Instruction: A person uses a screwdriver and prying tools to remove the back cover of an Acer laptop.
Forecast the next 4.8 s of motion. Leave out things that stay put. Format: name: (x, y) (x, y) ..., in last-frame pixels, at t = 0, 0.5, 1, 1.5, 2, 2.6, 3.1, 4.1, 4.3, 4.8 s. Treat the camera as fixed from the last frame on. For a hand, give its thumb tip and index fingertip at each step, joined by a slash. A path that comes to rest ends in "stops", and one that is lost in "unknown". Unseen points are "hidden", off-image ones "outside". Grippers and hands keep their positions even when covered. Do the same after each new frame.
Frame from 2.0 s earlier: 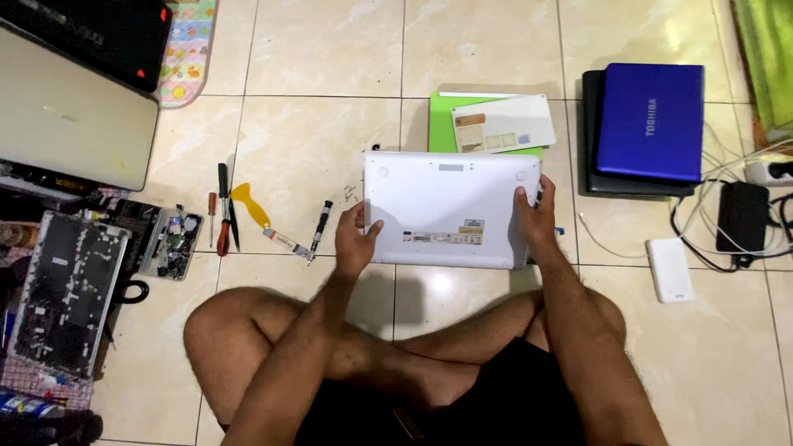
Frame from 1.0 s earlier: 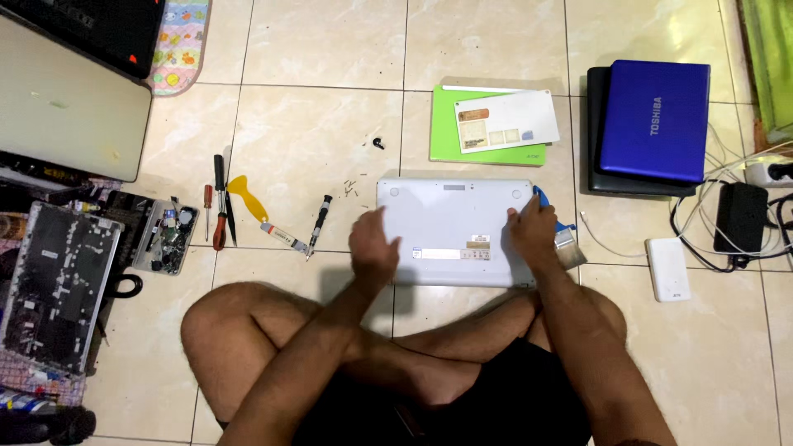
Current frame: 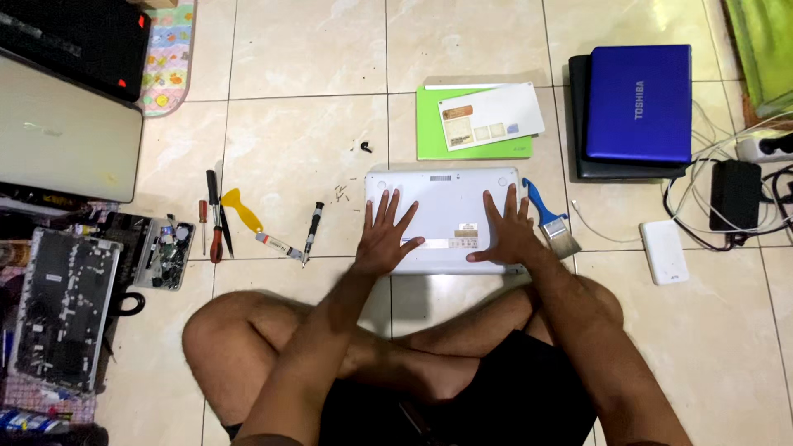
blue-handled paintbrush: (550, 222) (550, 222) (550, 222) (550, 222) (550, 222) (465, 197) (353, 213) (374, 177) (375, 168) (542, 178)
left hand: (426, 237)/(418, 203) (365, 208)/(365, 193) (361, 223)/(359, 198) (356, 204)/(357, 180) (341, 198)/(332, 174) (352, 223)/(356, 221) (359, 252)/(351, 257) (346, 205)/(339, 183) (345, 203)/(332, 186) (393, 230)/(377, 193)
right hand: (462, 263)/(487, 193) (462, 260)/(486, 194) (460, 256)/(483, 190) (458, 255)/(479, 187) (480, 219)/(506, 179) (465, 191)/(459, 199) (354, 208)/(359, 206) (380, 178)/(373, 169) (378, 169)/(369, 158) (545, 176)/(543, 166)

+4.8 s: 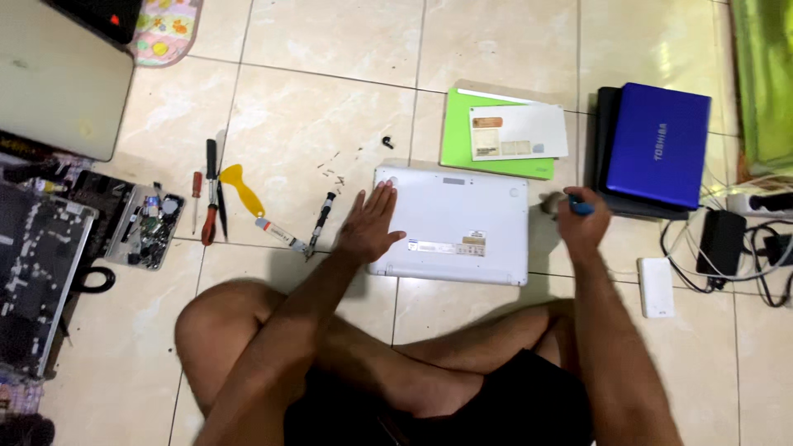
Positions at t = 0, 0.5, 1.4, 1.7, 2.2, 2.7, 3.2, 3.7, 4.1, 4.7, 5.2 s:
blue-handled paintbrush: (566, 203) (471, 237) (534, 263) (530, 226) (538, 232) (539, 223) (545, 231) stops
black and silver precision screwdriver: (321, 221) (321, 221) (321, 221) (321, 221) (321, 221) (327, 219) (390, 231) (453, 225) (497, 202) (519, 202) (515, 199)
small glue tube: (281, 234) (281, 234) (281, 234) (281, 234) (281, 234) (270, 228) (327, 239) (404, 253) (308, 217) (283, 220) (283, 220)
left hand: (408, 233)/(396, 192) (408, 232)/(394, 194) (405, 231)/(395, 194) (406, 230)/(395, 192) (390, 226)/(386, 200) (326, 219)/(310, 215) (385, 225)/(380, 218) (403, 255)/(402, 253) (303, 219)/(299, 224) (341, 191)/(336, 188) (336, 199)/(330, 199)
right hand: (565, 201)/(565, 191) (464, 237)/(457, 231) (519, 263)/(515, 258) (526, 222)/(528, 208) (535, 218)/(558, 214) (534, 226)/(552, 211) (401, 272)/(403, 240) (421, 250)/(419, 236) (471, 220)/(467, 212) (500, 211)/(491, 219) (493, 206)/(485, 214)

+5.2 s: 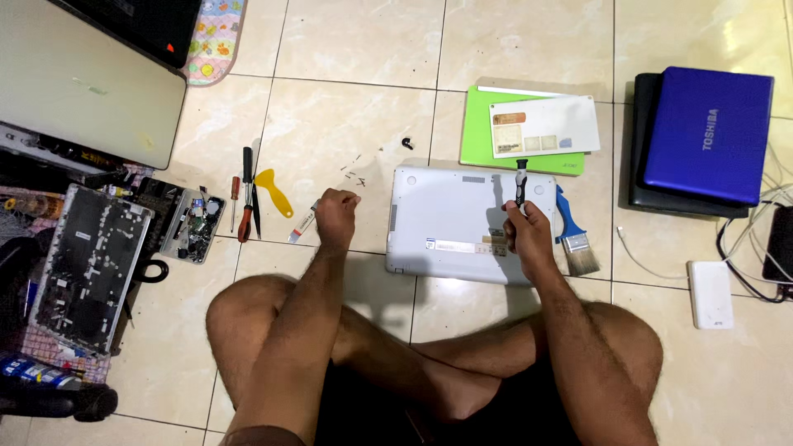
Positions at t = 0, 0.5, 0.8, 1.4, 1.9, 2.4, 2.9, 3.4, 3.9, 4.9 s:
black and silver precision screwdriver: (520, 193) (523, 199) (517, 197) (512, 200) (512, 204) (482, 235) (476, 245) (475, 241) (457, 245) (446, 255)
left hand: (358, 199)/(353, 199) (366, 195)/(360, 197) (407, 193)/(410, 176) (409, 195)/(413, 173) (429, 206)/(425, 183) (435, 244)/(439, 222) (437, 249)/(442, 229) (435, 250)/(443, 231) (430, 252)/(448, 236) (426, 251)/(445, 236)
right hand: (510, 203)/(503, 211) (515, 205)/(505, 214) (509, 201)/(497, 200) (502, 201)/(497, 194) (496, 210)/(562, 174) (473, 234)/(512, 216) (473, 239)/(507, 224) (470, 238)/(502, 222) (449, 252)/(466, 236) (449, 259)/(456, 245)

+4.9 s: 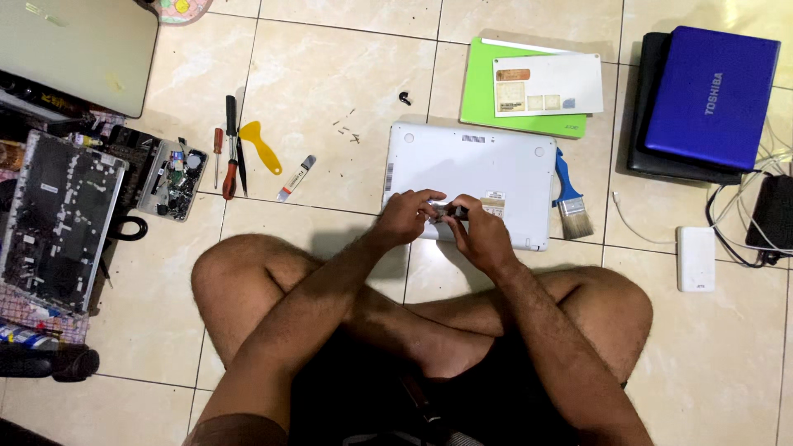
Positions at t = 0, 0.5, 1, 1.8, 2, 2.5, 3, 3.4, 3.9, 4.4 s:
black and silver precision screwdriver: (451, 212) (445, 214) (435, 210) (440, 202) (439, 205) (438, 204) (435, 206) (437, 201) (435, 200) (410, 215)
left hand: (424, 213)/(444, 198) (421, 211)/(441, 194) (411, 179)/(412, 163) (350, 141)/(347, 142) (364, 139)/(366, 147) (419, 174)/(423, 167) (405, 187)/(411, 183) (394, 202)/(397, 200) (396, 205)/(396, 198) (391, 224)/(393, 220)
right hand: (450, 219)/(458, 204) (441, 218)/(445, 210) (442, 220)/(438, 209) (450, 221)/(434, 190) (444, 222)/(430, 190) (447, 216)/(441, 203) (444, 213)/(439, 201) (444, 211)/(444, 211) (441, 201)/(437, 194) (411, 217)/(407, 211)

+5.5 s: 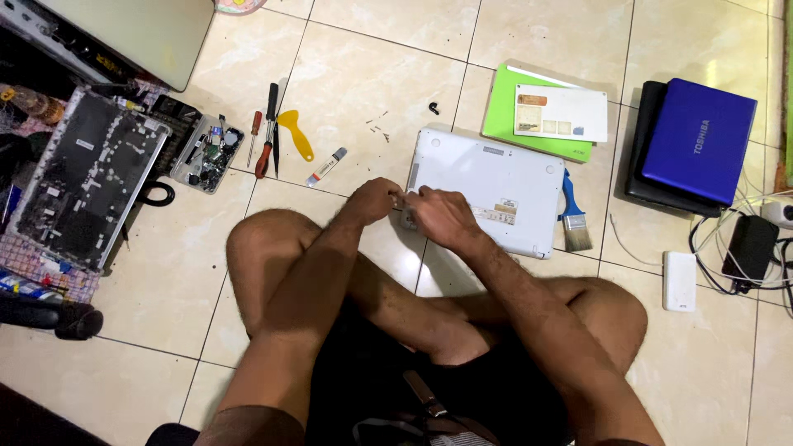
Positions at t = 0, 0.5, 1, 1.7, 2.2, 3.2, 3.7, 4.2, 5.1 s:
black and silver precision screwdriver: (410, 202) hidden hidden (409, 198) (420, 195) (451, 158) (450, 148) (465, 156) (475, 168)
left hand: (394, 199)/(402, 198) (375, 151)/(377, 148) (377, 136)/(371, 136) (389, 127)/(386, 135) (409, 168)/(398, 175) (406, 163)/(409, 163) (412, 150)/(412, 152) (428, 159)/(429, 161) (436, 176)/(437, 174)
right hand: (414, 210)/(415, 209) (409, 215)/(393, 197) (413, 215)/(393, 191) (409, 216)/(404, 208) (421, 211)/(420, 207) (454, 155)/(458, 146) (454, 143)/(459, 137) (464, 152)/(471, 147) (478, 166)/(483, 159)

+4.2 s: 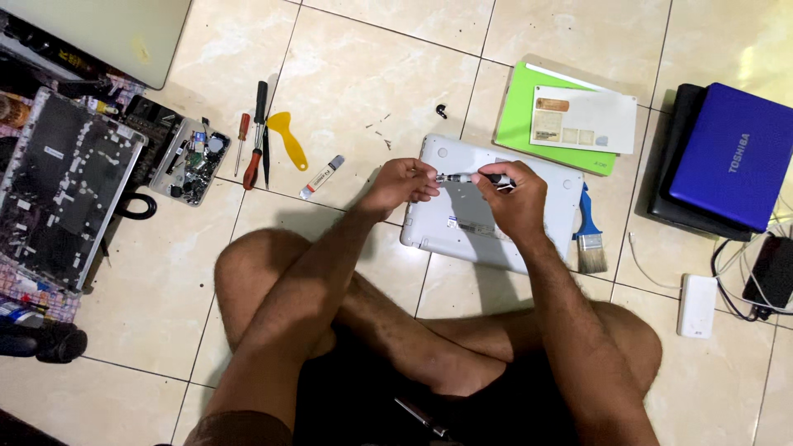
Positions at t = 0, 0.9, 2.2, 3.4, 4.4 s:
black and silver precision screwdriver: (475, 178) (486, 194) (431, 237) (414, 236) (477, 214)
left hand: (434, 174)/(435, 173) (442, 193)/(443, 190) (406, 186)/(420, 198) (407, 190)/(423, 200) (429, 195)/(437, 202)
right hand: (474, 174)/(482, 169) (490, 191)/(495, 184) (430, 237)/(434, 235) (419, 241)/(418, 239) (485, 213)/(488, 206)

